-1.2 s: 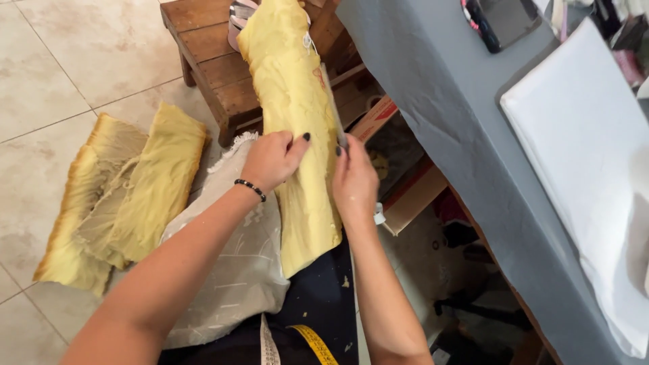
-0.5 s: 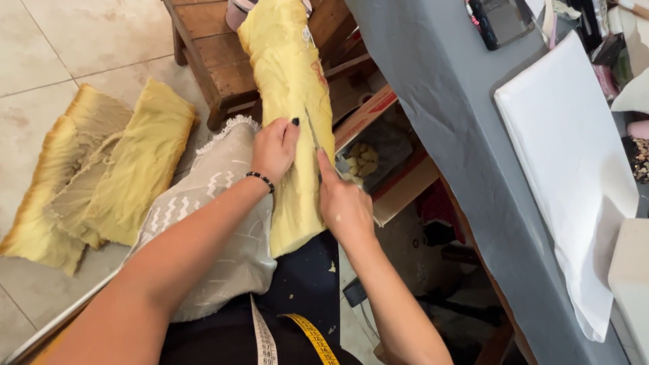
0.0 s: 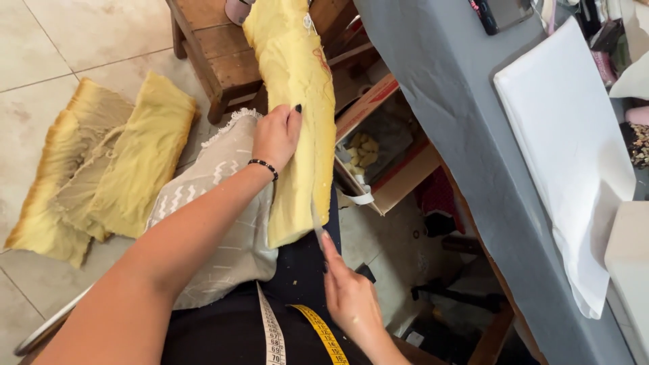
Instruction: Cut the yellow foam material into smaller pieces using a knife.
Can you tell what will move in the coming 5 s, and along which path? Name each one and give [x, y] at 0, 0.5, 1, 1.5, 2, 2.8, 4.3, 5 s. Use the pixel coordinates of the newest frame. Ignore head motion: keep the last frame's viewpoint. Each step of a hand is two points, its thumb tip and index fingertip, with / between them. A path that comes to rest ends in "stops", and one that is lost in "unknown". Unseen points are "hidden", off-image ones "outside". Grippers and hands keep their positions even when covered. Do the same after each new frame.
long yellow foam piece: [302, 105] [296, 104] [293, 107] [291, 116] [289, 106] [309, 135] [305, 122] [307, 114]
knife with dark handle: [319, 233] [328, 137] [314, 208] [359, 237] [311, 151] [342, 182] [366, 164] [325, 197]
left hand: [296, 108]/[287, 131] [306, 154]/[296, 174] [299, 146]/[293, 163] [315, 168]/[274, 183] [293, 166]/[291, 183] [322, 204]/[296, 216] [294, 146]/[292, 153] [301, 145]/[297, 159]
right hand: [332, 275]/[329, 234] [337, 172]/[331, 141] [318, 239]/[314, 202] [373, 284]/[370, 245] [316, 186]/[312, 151] [346, 228]/[346, 193] [376, 205]/[373, 168] [329, 228]/[322, 194]

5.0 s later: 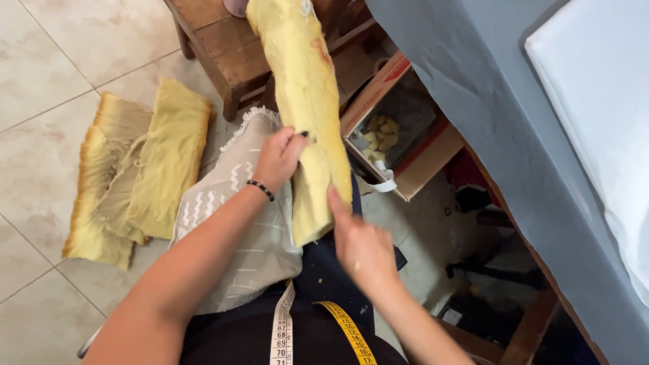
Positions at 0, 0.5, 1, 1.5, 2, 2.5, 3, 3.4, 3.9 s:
long yellow foam piece: [308, 105] [302, 110] [296, 112] [299, 110] [294, 118] [294, 116] [296, 109] [289, 119] [290, 112]
knife with dark handle: [334, 195] [402, 234] [313, 80] [333, 107] [322, 107] [297, 108] [315, 226] [358, 230] [298, 138]
left hand: [305, 139]/[302, 155] [303, 107]/[272, 120] [286, 87]/[283, 111] [293, 104]/[286, 122] [290, 111]/[287, 129] [291, 114]/[287, 130] [288, 112]/[278, 131] [308, 133]/[276, 159] [287, 134]/[287, 156]
right hand: [340, 228]/[330, 191] [426, 275]/[416, 231] [322, 111]/[321, 78] [334, 136]/[341, 110] [328, 132]/[329, 107] [305, 140]/[299, 108] [331, 258]/[315, 223] [389, 264]/[366, 224] [308, 173]/[300, 136]

